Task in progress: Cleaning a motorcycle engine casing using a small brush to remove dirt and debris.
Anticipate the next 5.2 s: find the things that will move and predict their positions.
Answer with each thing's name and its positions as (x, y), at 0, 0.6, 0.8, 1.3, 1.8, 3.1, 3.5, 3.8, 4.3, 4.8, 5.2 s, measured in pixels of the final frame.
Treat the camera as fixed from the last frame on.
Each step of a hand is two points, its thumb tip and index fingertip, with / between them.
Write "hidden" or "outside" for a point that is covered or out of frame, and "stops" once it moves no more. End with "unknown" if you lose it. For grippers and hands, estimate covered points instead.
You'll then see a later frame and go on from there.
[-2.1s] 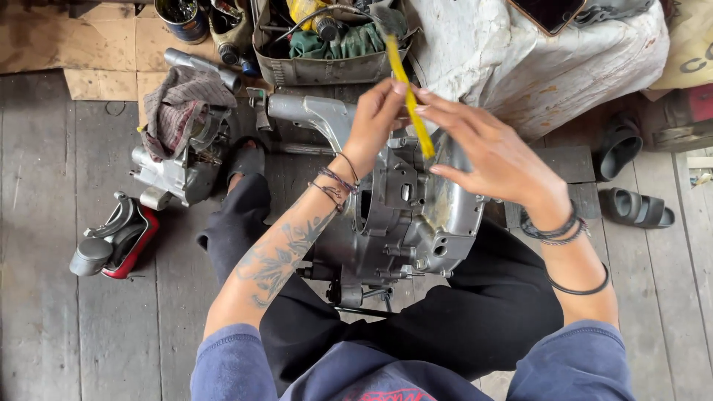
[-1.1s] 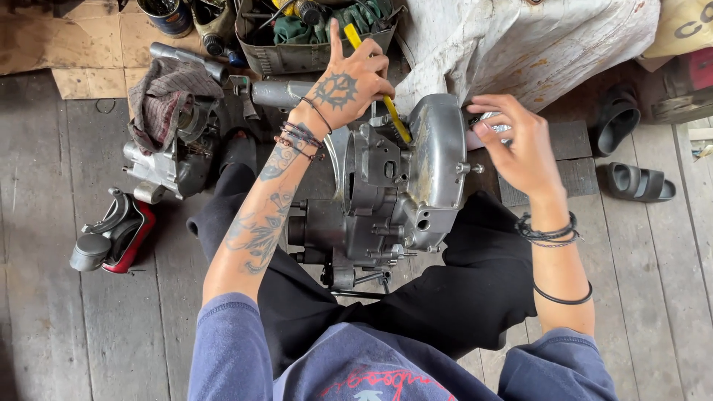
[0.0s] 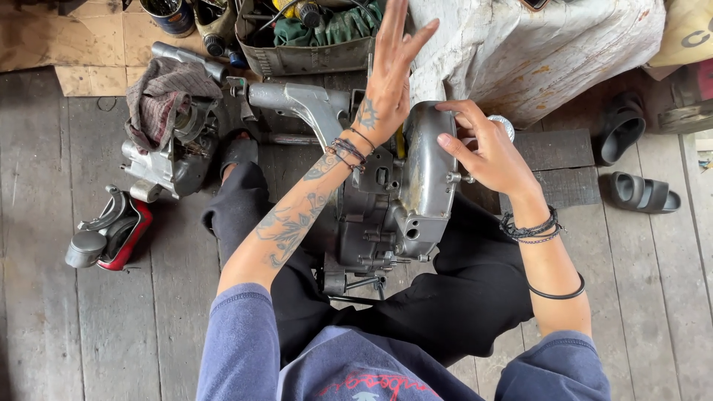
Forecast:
yellow-handled small brush: (400, 95) (411, 89) (406, 85) (408, 87) (413, 87) (410, 81) (410, 85) (414, 96) (411, 94) (395, 93) (340, 116)
left hand: (411, 60)/(435, 25) (421, 70)/(414, 19) (414, 63)/(426, 46) (403, 53)/(412, 29) (418, 75)/(423, 47) (414, 72)/(427, 41) (418, 76)/(431, 45) (422, 88)/(438, 57) (420, 89)/(436, 53) (400, 77)/(398, 54) (326, 101)/(311, 92)

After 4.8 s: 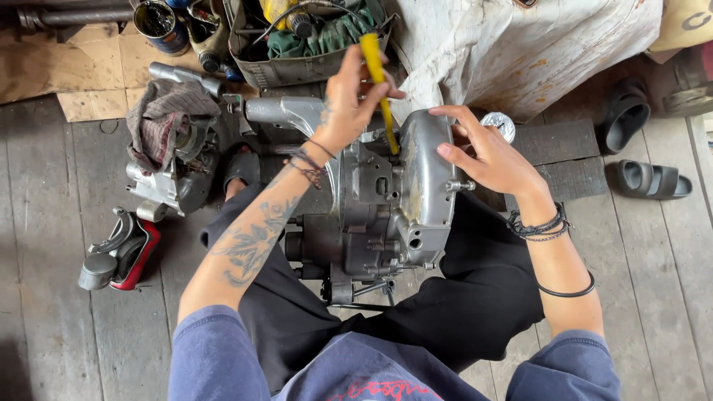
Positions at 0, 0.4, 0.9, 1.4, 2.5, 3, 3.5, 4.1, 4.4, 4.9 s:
yellow-handled small brush: (383, 98) (331, 124) (347, 132) (335, 130) (328, 126) (295, 80) (359, 109) (365, 105) (358, 101) (357, 98)
left hand: (387, 82)/(382, 59) (316, 111)/(301, 103) (338, 123)/(320, 113) (336, 127)/(317, 119) (332, 123)/(320, 119) (284, 69)/(260, 53) (355, 95)/(343, 77) (366, 93)/(352, 74) (355, 87)/(339, 70) (362, 87)/(348, 63)

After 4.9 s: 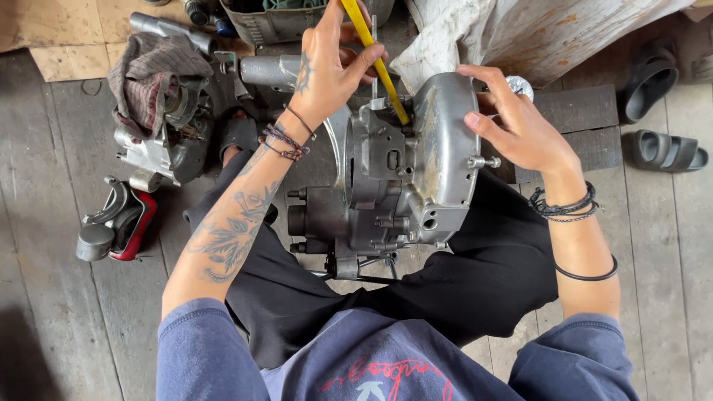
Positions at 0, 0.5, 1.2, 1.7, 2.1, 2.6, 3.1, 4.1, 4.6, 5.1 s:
yellow-handled small brush: (378, 62) (386, 69) (406, 50) (403, 55) (377, 25) (449, 99) (567, 58) (553, 67) (560, 83) (564, 110)
left hand: (384, 50)/(369, 20) (387, 51)/(372, 24) (412, 43)/(409, 14) (407, 29)/outside (377, 5)/outside (449, 126)/(420, 138) (413, 93)/(417, 77) (405, 105)/(393, 68) (406, 103)/(395, 67) (402, 105)/(400, 71)
right hand: (467, 115)/(462, 69) (471, 112)/(467, 66) (474, 110)/(470, 64) (473, 115)/(469, 70) (480, 103)/(466, 68) (492, 78)/(481, 62) (562, 50)/(575, 4) (471, 80)/(524, 85) (477, 94)/(525, 99) (483, 111)/(533, 118)

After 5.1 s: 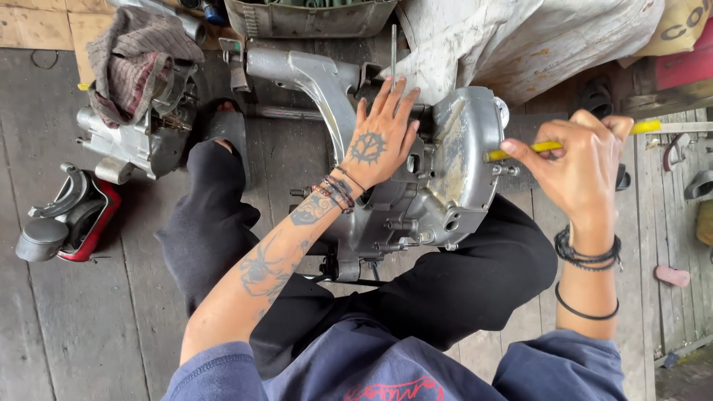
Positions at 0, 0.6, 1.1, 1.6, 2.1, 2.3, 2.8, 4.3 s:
yellow-handled small brush: (568, 143) (571, 128) (578, 144) (561, 145) (563, 136) (577, 94) (564, 140) (600, 109)
left hand: (414, 121)/(415, 87) (418, 123)/(417, 117) (424, 127)/(419, 124) (424, 126)/(418, 124) (423, 124)/(419, 120) stops
right hand: (496, 135)/(537, 146) (492, 122)/(535, 130) (495, 140)/(542, 145) (470, 159)/(519, 162) (470, 158)/(518, 154) (469, 114)/(533, 115) (484, 162)/(529, 152) (522, 130)/(561, 130)

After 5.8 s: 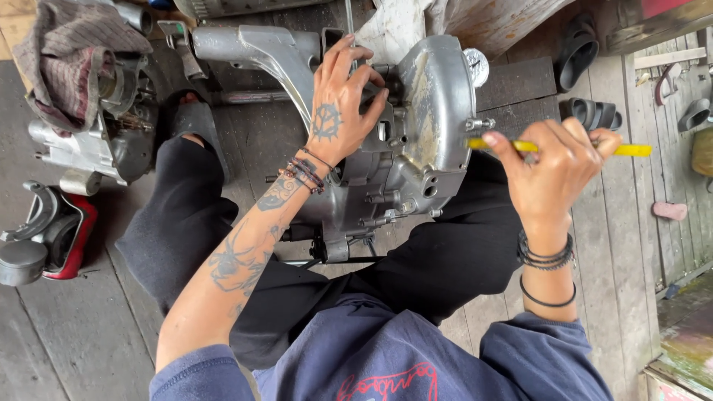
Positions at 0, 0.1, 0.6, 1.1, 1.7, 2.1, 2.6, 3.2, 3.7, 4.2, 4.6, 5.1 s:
yellow-handled small brush: (555, 147) (541, 141) (546, 145) (542, 153) (535, 169) (521, 167) (534, 161) (533, 153) (559, 141) (530, 151) (526, 157) (473, 125)
right hand: (473, 131)/(516, 159) (460, 132)/(504, 155) (465, 137)/(509, 157) (463, 147)/(507, 164) (463, 159)/(512, 182) (452, 157)/(499, 172) (460, 155)/(504, 164) (455, 151)/(502, 156) (474, 149)/(523, 151) (464, 148)/(467, 144) (462, 168)/(480, 160) (439, 153)/(448, 159)

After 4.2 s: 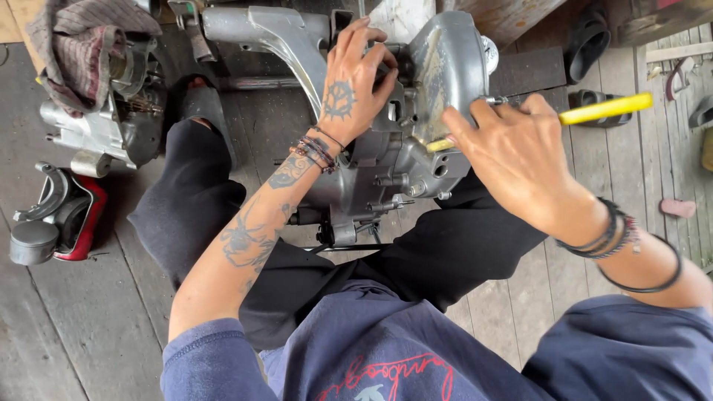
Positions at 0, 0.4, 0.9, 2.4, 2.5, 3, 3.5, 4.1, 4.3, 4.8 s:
yellow-handled small brush: (535, 125) (531, 131) (477, 100) (500, 99) (500, 103) (456, 115) (493, 94) (459, 115) (495, 97) (504, 97)
right hand: (467, 125)/(471, 118) (466, 145)/(484, 136) (442, 130)/(452, 136) (450, 149)/(463, 141) (456, 146)/(464, 139) (429, 157)/(436, 152) (447, 145)/(454, 138) (432, 156)/(439, 148) (446, 148)/(462, 134) (451, 138)/(463, 131)

